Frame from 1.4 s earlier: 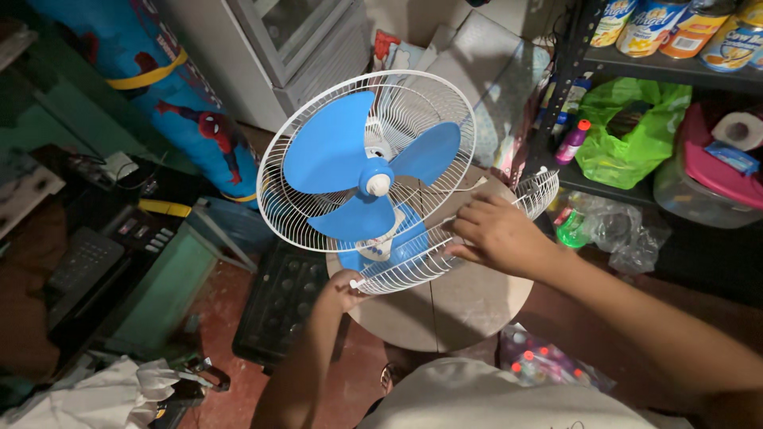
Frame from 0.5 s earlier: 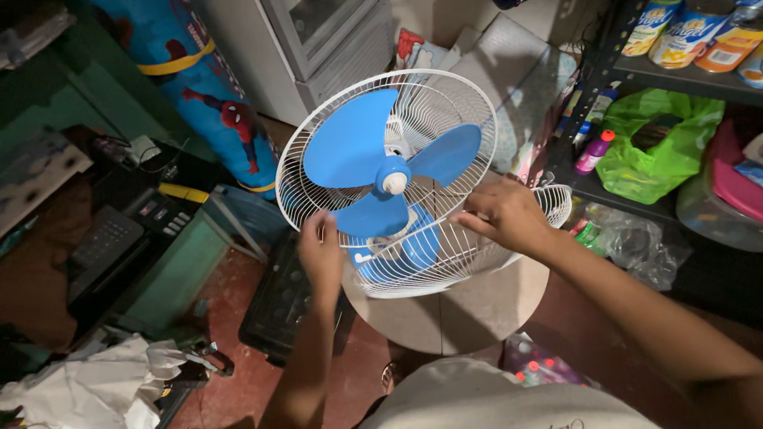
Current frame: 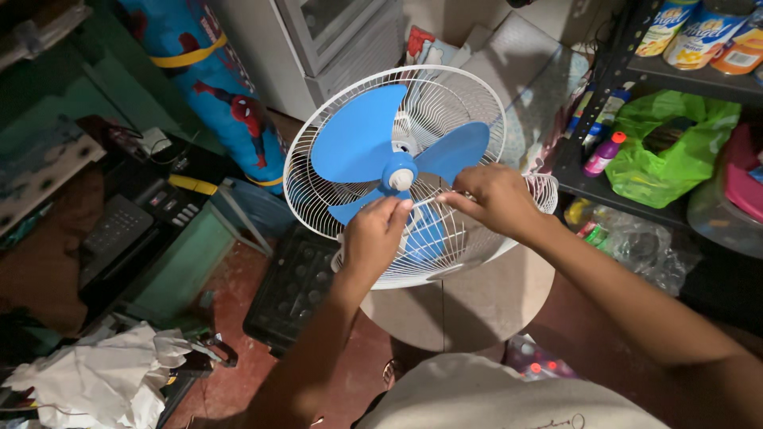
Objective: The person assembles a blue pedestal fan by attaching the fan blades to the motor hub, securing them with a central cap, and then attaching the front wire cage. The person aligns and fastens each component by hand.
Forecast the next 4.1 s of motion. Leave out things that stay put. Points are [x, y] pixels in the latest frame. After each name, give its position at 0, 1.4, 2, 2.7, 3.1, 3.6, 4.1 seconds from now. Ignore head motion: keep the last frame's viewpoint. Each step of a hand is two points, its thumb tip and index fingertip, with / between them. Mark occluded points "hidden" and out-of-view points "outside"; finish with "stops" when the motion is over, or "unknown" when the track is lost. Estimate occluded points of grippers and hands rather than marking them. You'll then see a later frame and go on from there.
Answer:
white wire front fan cage: [441, 238] [412, 206] [409, 191] [405, 182] stops
left hand: [411, 203]/[404, 210] [362, 163]/[347, 191] [361, 136]/[353, 161] [361, 116]/[352, 144] [361, 110]/[353, 136] stops
right hand: [442, 204]/[461, 195] [523, 148]/[534, 119] [521, 132]/[512, 137] [515, 122]/[509, 135] [514, 120]/[508, 133] [514, 119]/[508, 133] [508, 123]/[502, 135]

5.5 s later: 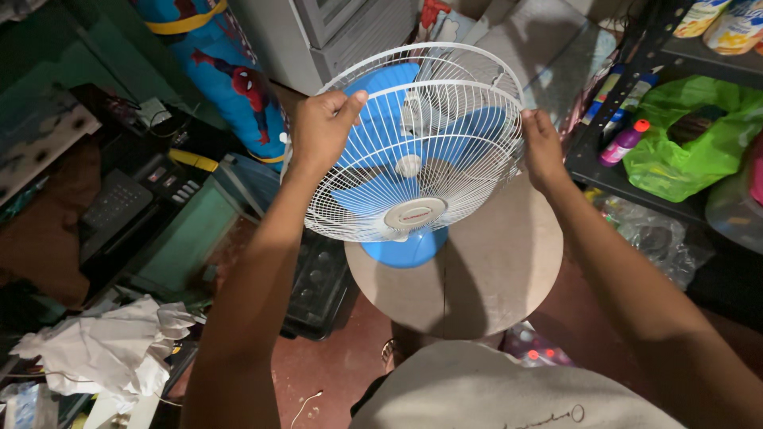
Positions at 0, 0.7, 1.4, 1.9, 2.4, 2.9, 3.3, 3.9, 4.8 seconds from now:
white wire front fan cage: [409, 168] [408, 167] [409, 165] [412, 168] [417, 162] [418, 161] [418, 156] stops
left hand: [364, 95]/[355, 120] [361, 95]/[353, 120] [352, 93]/[343, 121] [351, 95]/[346, 122] [367, 89]/[353, 98] [364, 85]/[352, 88] [365, 75]/[350, 81] [369, 72]/[360, 74] [370, 75]/[359, 79]
right hand: [526, 113]/[517, 122] [525, 111]/[516, 124] [461, 239]/[455, 235] [431, 231]/[421, 228] [436, 230]/[424, 228] [435, 230]/[423, 230] [437, 226]/[423, 225] [439, 225]/[426, 224] [440, 224]/[429, 222]

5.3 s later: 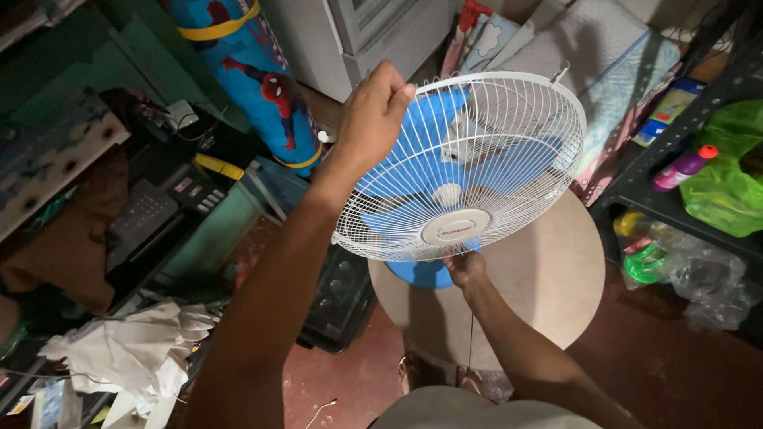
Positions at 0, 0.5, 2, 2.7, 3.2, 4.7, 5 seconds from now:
right hand: [466, 240]/[456, 235] [467, 239]/[457, 236] [481, 232]/[463, 225] [480, 233]/[465, 228] [574, 188]/[579, 182] [541, 91]/[552, 66] [543, 101]/[537, 70]

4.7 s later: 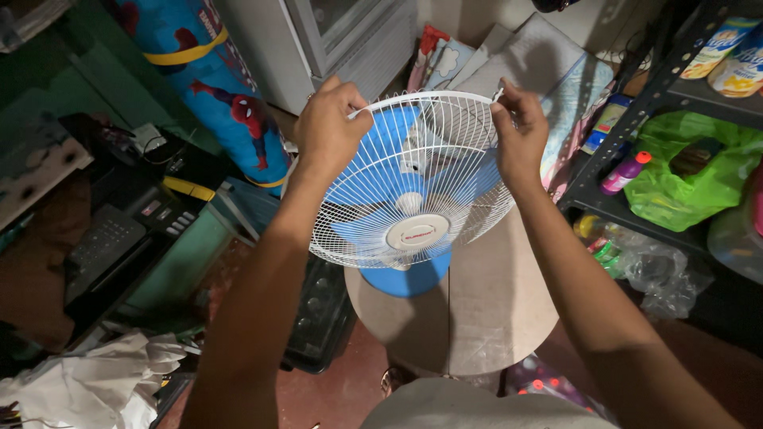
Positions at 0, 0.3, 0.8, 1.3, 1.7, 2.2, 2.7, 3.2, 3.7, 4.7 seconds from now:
left hand: [367, 113]/[361, 112] [370, 113]/[364, 111] [372, 114]/[364, 113] [373, 112]/[364, 112] [376, 115]/[367, 113] [375, 113]/[367, 113] [368, 113]/[362, 110] [366, 116]/[361, 112] [367, 119]/[363, 114] [319, 155]/[302, 138]
right hand: [493, 107]/[501, 84] [496, 115]/[488, 88] [499, 117]/[483, 95] [484, 115]/[485, 92] [481, 100]/[486, 90] [485, 101]/[486, 94] [487, 103]/[485, 99] [486, 108]/[484, 98] [486, 106]/[484, 99] [402, 117]/[394, 107]

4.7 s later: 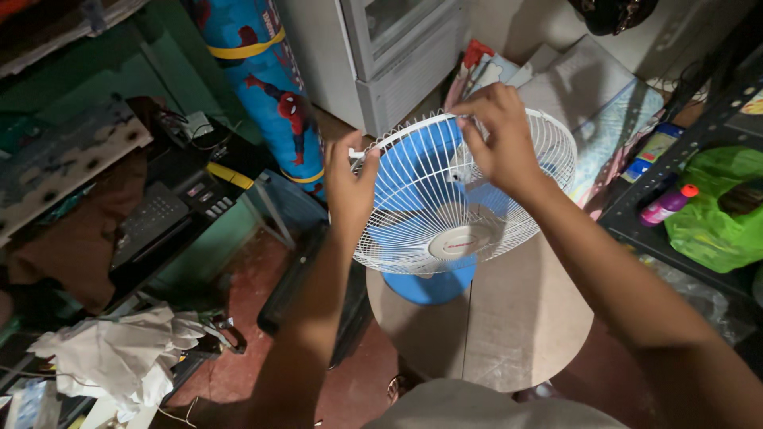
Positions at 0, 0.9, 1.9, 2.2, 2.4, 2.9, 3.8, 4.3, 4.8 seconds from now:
left hand: [375, 152]/[361, 134] [358, 166]/[356, 141] [361, 158]/[357, 153] [360, 160]/[359, 158] [360, 160]/[359, 156] [362, 159]/[358, 156] [362, 164]/[354, 157] [367, 170]/[359, 156] [359, 173]/[350, 174]
right hand: [462, 124]/[455, 113] [411, 138]/[407, 127] [417, 130]/[410, 126] [421, 132]/[412, 124] [422, 134]/[412, 125] [420, 132]/[412, 126] [424, 137]/[416, 126] [385, 165]/[367, 156] [384, 167]/[357, 165]

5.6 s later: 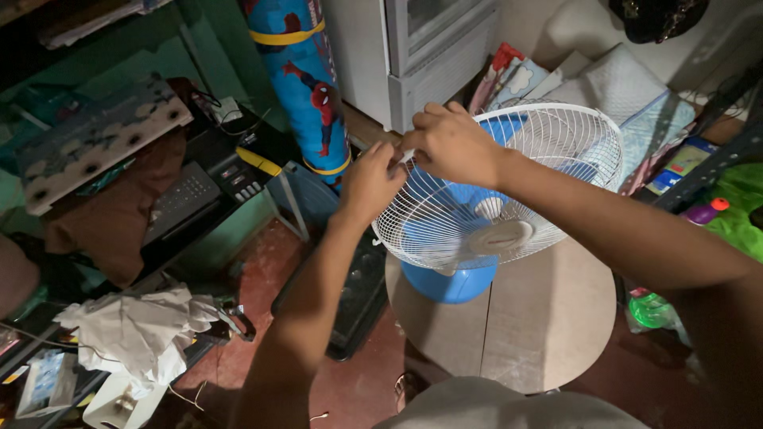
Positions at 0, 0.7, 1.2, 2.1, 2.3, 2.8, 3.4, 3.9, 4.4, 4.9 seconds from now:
white wire front fan cage: [496, 189] [495, 190] [496, 189] [497, 191] [498, 188] [500, 186] [501, 180] [500, 178] [505, 176] [501, 183]
left hand: [399, 167]/[390, 160] [399, 162]/[390, 158] [396, 166]/[391, 160] [407, 166]/[394, 162] [403, 165]/[392, 160] [363, 219]/[366, 219] [385, 238]/[390, 236] [376, 238]/[384, 237] [384, 238]/[385, 235] [385, 243]/[381, 237]
right hand: [421, 158]/[404, 153] [415, 157]/[397, 149] [412, 163]/[402, 156] [416, 164]/[394, 149] [421, 162]/[397, 147] [399, 218]/[390, 210] [389, 265]/[379, 258] [374, 226]/[371, 217] [374, 220]/[373, 213] [390, 206]/[381, 192]

